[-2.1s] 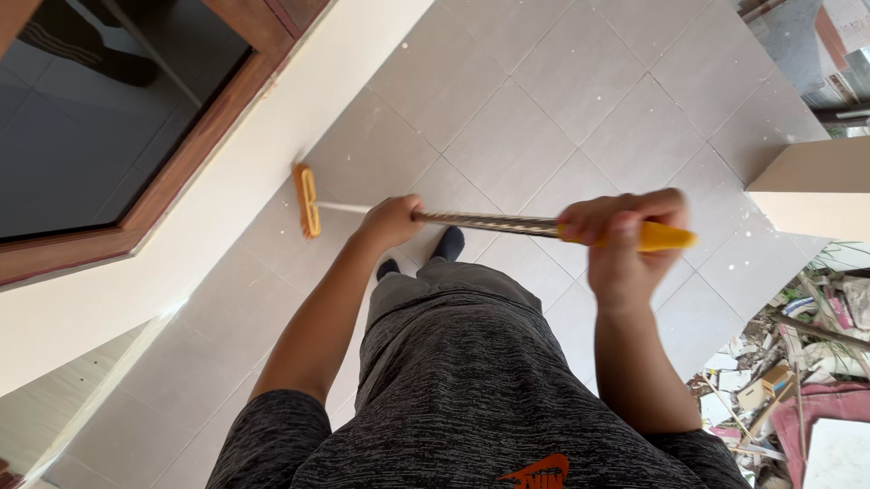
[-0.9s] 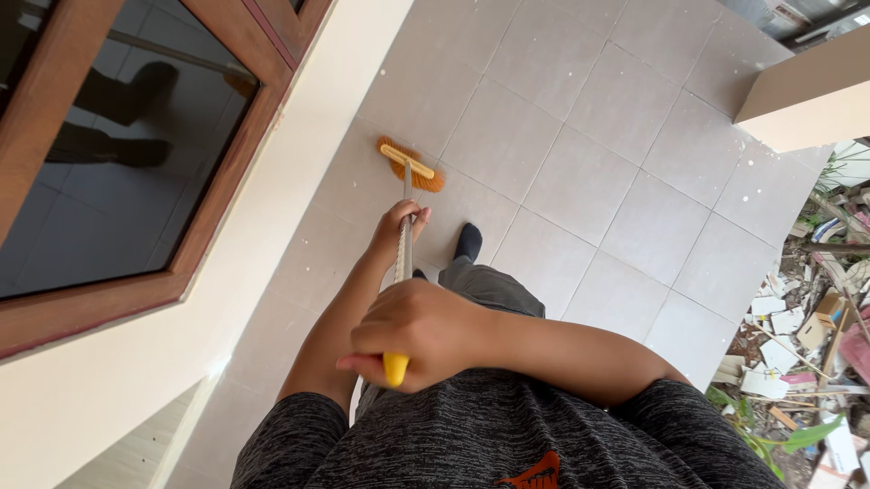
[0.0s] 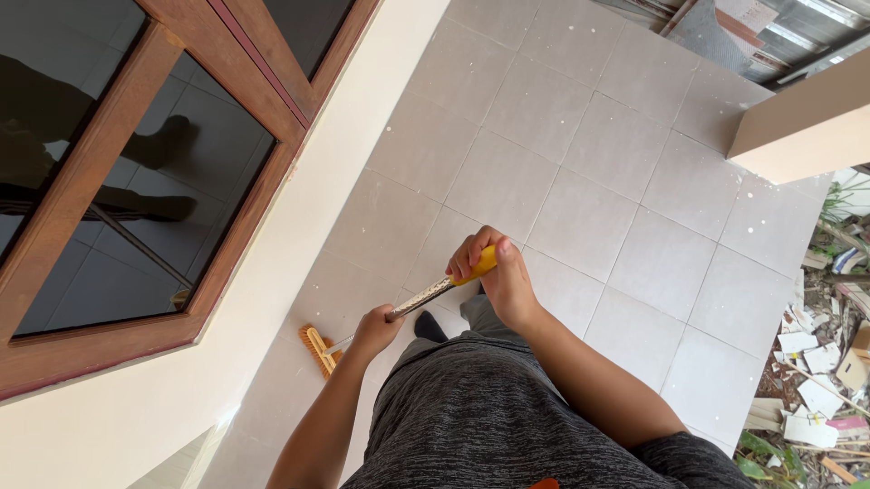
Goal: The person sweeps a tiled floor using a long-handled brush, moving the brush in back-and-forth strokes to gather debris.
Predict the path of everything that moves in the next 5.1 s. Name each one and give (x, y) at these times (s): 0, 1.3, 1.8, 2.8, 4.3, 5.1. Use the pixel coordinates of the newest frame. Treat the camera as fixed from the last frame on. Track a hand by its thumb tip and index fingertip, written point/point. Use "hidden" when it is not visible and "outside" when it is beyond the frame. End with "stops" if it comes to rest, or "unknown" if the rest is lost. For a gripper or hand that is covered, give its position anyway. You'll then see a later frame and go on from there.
long-handled broom with orange bristles and yellow grip: (415, 302) (405, 312) (365, 352) (334, 390) (359, 355) (324, 332)
left hand: (402, 316)/(394, 325) (411, 290)/(394, 312) (389, 306)/(387, 328) (351, 354)/(354, 359) (385, 330)/(386, 332) (340, 301)/(331, 303)
right hand: (505, 239)/(475, 262) (476, 354)/(484, 358) (317, 417)/(341, 425) (305, 453)/(304, 447) (323, 380)/(344, 386) (302, 361)/(330, 361)

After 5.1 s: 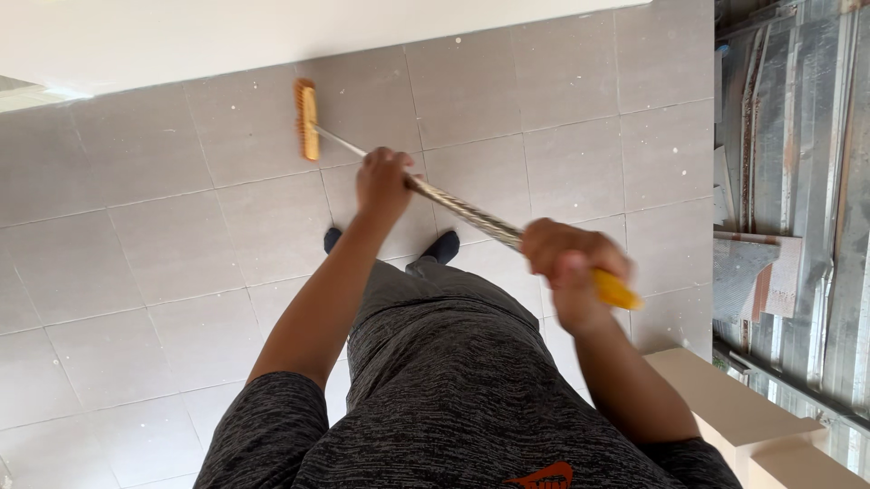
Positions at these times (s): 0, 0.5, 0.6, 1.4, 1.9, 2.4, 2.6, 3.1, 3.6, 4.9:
long-handled broom with orange bristles and yellow grip: (449, 202) (468, 188) (489, 193) (489, 193) (483, 214) (406, 224) (428, 223) (431, 226) (290, 235) (280, 226)
left hand: (420, 175)/(408, 167) (452, 158)/(456, 158) (477, 159)/(480, 159) (475, 164)/(485, 165) (451, 181)/(452, 187) (390, 212)/(399, 210) (428, 197)/(438, 199) (414, 198)/(422, 202) (296, 237)/(284, 220) (276, 220)/(277, 214)
right hand: (573, 253)/(574, 274) (524, 256)/(544, 287) (537, 273)/(558, 301) (532, 278)/(544, 301) (613, 324)/(605, 329) (433, 265)/(456, 289) (415, 308)/(454, 333) (528, 321)/(531, 324) (308, 220)/(327, 238) (309, 237)/(321, 246)

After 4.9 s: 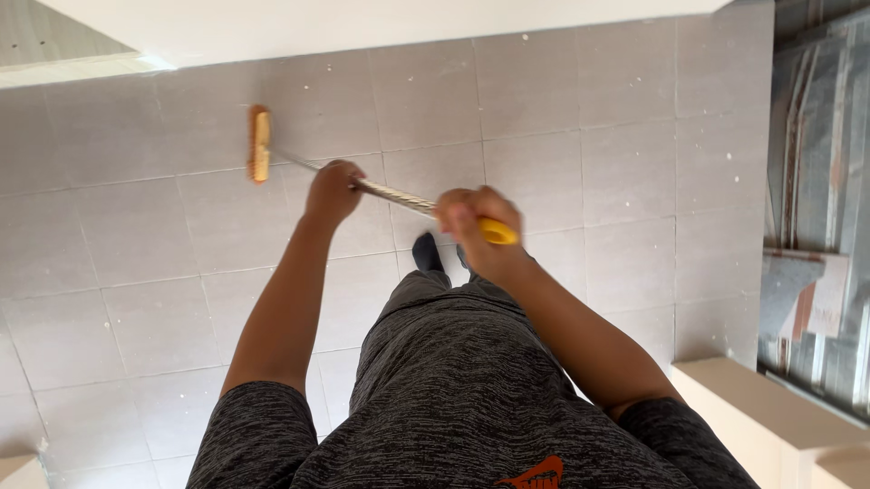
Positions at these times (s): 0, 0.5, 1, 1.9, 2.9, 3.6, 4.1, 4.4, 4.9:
long-handled broom with orange bristles and yellow grip: (385, 193) (428, 211) (525, 210) (559, 184) (496, 224) (575, 246) (524, 193) (567, 186) (604, 220)
left hand: (359, 185)/(361, 180) (433, 190)/(418, 201) (529, 177)/(517, 184) (541, 149)/(530, 154) (485, 200)/(463, 211) (547, 207)/(513, 215) (509, 162)/(482, 162) (565, 150)/(536, 147) (557, 173)/(528, 163)
right hand: (456, 212)/(463, 222) (436, 264)/(473, 285) (502, 309)/(548, 329) (639, 253)/(646, 282) (554, 287)/(597, 320) (716, 397)/(723, 407) (563, 276)/(589, 313) (569, 279)/(591, 305) (719, 354)/(735, 362)

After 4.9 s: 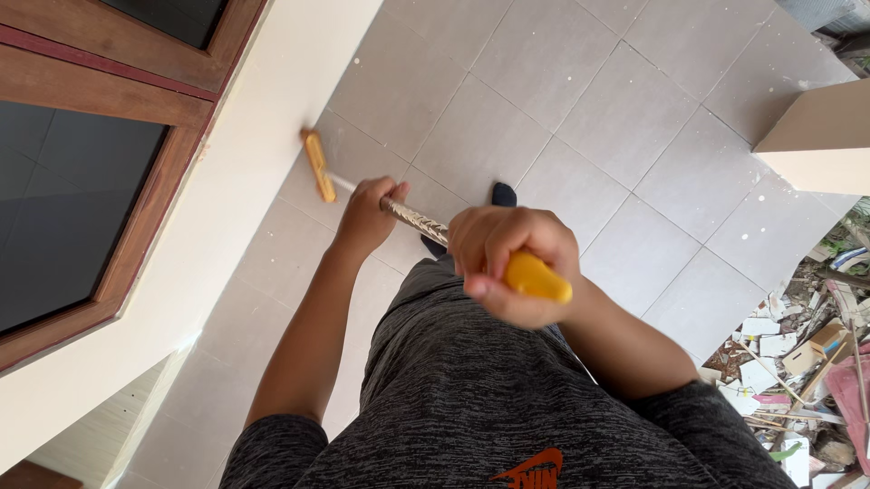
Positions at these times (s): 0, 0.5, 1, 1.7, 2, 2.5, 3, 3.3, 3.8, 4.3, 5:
long-handled broom with orange bristles and yellow grip: (413, 219) (412, 210) (465, 175) (430, 232) (434, 224) (425, 212) (353, 207) (394, 201) (487, 225) (409, 205) (429, 200)
left hand: (408, 187)/(387, 204) (409, 183)/(392, 197) (463, 146)/(440, 156) (435, 222)/(414, 232) (446, 194)/(431, 210) (449, 174)/(432, 191) (436, 182)/(434, 196) (503, 188)/(490, 210) (500, 218)/(484, 224) (406, 272)/(391, 258) (478, 280)/(439, 268)
right hand: (464, 293)/(494, 277) (444, 248)/(476, 265) (504, 232)/(529, 256) (458, 272)/(508, 288) (415, 305)/(464, 312) (354, 352)/(375, 324) (458, 219)/(472, 154) (477, 217)/(479, 200) (499, 227)/(494, 219) (429, 188)/(425, 178) (432, 167)/(425, 162)

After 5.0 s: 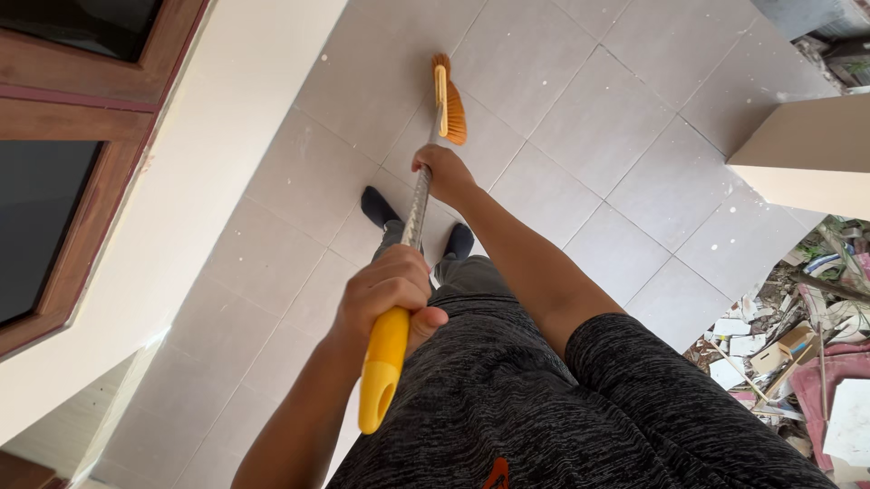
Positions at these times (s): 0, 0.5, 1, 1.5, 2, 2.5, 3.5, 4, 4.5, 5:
long-handled broom with orange bristles and yellow grip: (416, 217) (401, 238) (363, 210) (383, 242) (361, 216) (413, 251) (478, 237) (446, 245) (440, 256) (404, 313)
left hand: (451, 322)/(415, 307) (331, 308)/(323, 306) (356, 321)/(329, 305) (322, 291)/(311, 296) (358, 303)/(324, 309) (361, 310)/(348, 322) (474, 311)/(451, 312) (409, 396)/(413, 338) (459, 358)/(426, 346) (411, 344)/(392, 338)
right hand: (425, 173)/(417, 169) (437, 219)/(429, 208) (388, 177)/(378, 170) (408, 231)/(404, 227) (382, 178)/(376, 174) (438, 230)/(433, 217) (495, 209)/(491, 202) (468, 207)/(464, 200) (443, 229)/(441, 228) (411, 249)/(407, 244)

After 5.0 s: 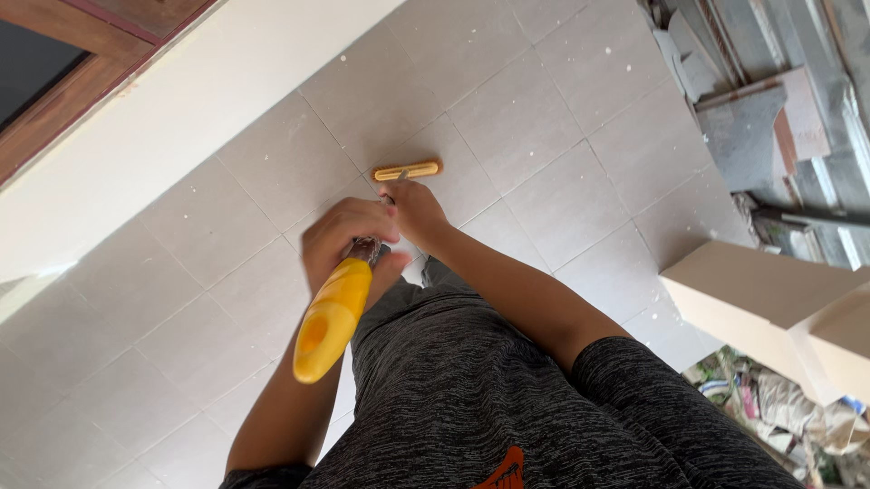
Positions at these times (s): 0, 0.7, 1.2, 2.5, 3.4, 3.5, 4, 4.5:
long-handled broom with orange bristles and yellow grip: (367, 247) (417, 258) (397, 251) (395, 257) (382, 240) (383, 248) (368, 225) (384, 229)
left hand: (410, 257)/(385, 247) (446, 251)/(437, 245) (418, 257)/(402, 246) (420, 239)/(408, 256) (410, 222)/(408, 233) (414, 223)/(407, 242) (406, 177)/(397, 198) (408, 212)/(396, 236)
right hand: (384, 200)/(382, 194) (452, 311)/(388, 232) (389, 244)/(405, 247) (366, 292)/(385, 294) (337, 273)/(368, 273) (342, 286)/(363, 288) (319, 362)/(346, 337) (369, 256)/(396, 260)

